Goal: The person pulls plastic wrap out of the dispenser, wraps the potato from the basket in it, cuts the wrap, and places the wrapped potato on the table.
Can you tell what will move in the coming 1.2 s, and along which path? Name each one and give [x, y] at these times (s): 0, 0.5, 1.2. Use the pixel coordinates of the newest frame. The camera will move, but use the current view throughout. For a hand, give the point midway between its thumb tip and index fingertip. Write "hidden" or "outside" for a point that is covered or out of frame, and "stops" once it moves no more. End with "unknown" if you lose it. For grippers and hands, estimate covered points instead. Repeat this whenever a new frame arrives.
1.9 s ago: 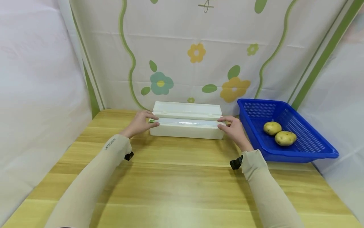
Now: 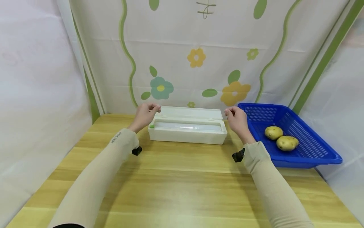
clear plastic wrap: [191, 118] [191, 115] [192, 110]
left hand: [159, 109] [158, 100] [157, 89]
right hand: [227, 111] [231, 104] [235, 93]

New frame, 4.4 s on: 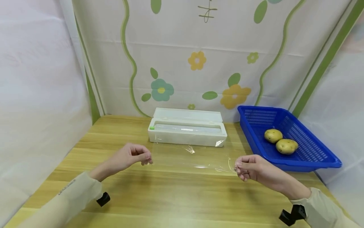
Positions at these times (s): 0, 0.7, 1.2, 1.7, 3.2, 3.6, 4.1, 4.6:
clear plastic wrap: [190, 151] [188, 156] [186, 160] [186, 161] [186, 165] stops
left hand: [149, 158] [145, 179] [146, 184] [147, 189] [145, 153] [146, 141] [146, 127] [149, 128]
right hand: [238, 169] [231, 186] [227, 194] [227, 197] [246, 157] [277, 139] [293, 136] [290, 137]

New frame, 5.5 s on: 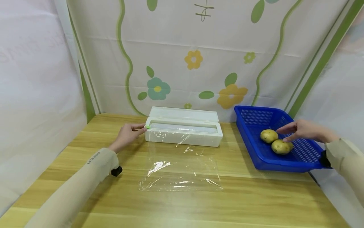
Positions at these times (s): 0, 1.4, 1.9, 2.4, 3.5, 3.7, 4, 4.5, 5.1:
yellow potato: [269, 136] [265, 137] [262, 136] [260, 136] [259, 135] [260, 134] [266, 128] [272, 119] [264, 125]
right hand: [283, 136] [271, 135] [266, 135] [264, 136] [262, 135] [263, 135] [268, 129] [276, 120] [268, 127]

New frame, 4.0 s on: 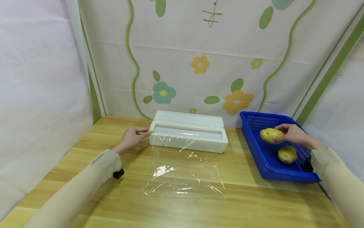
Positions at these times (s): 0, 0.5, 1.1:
yellow potato: [272, 136] [279, 126] [272, 132]
right hand: [275, 136] [283, 128] [276, 136]

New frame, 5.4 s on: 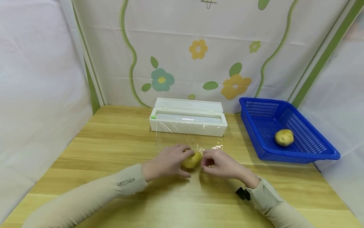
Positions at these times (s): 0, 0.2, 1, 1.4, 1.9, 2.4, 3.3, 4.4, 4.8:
clear plastic wrap: [189, 147] [189, 146] [188, 146] [187, 144] [187, 143] [187, 143] [188, 139] [187, 136] [187, 135]
yellow potato: [192, 159] [192, 158] [189, 154] [187, 152] [186, 150] [187, 149] [188, 144] [187, 141] [187, 140]
left hand: [193, 166] [192, 162] [189, 153] [187, 149] [185, 145] [184, 142] [184, 149] [184, 142] [185, 142]
right hand: [204, 170] [205, 167] [203, 155] [195, 160] [191, 155] [190, 152] [189, 145] stops

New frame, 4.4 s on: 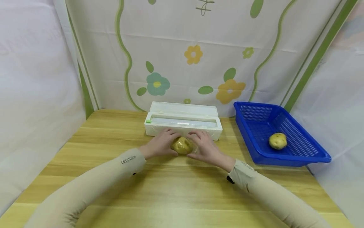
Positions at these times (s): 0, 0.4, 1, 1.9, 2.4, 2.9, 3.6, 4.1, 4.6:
yellow potato: [183, 146] [182, 145] [182, 142] [184, 139] stops
left hand: [179, 146] [180, 146] [180, 144] [181, 141] stops

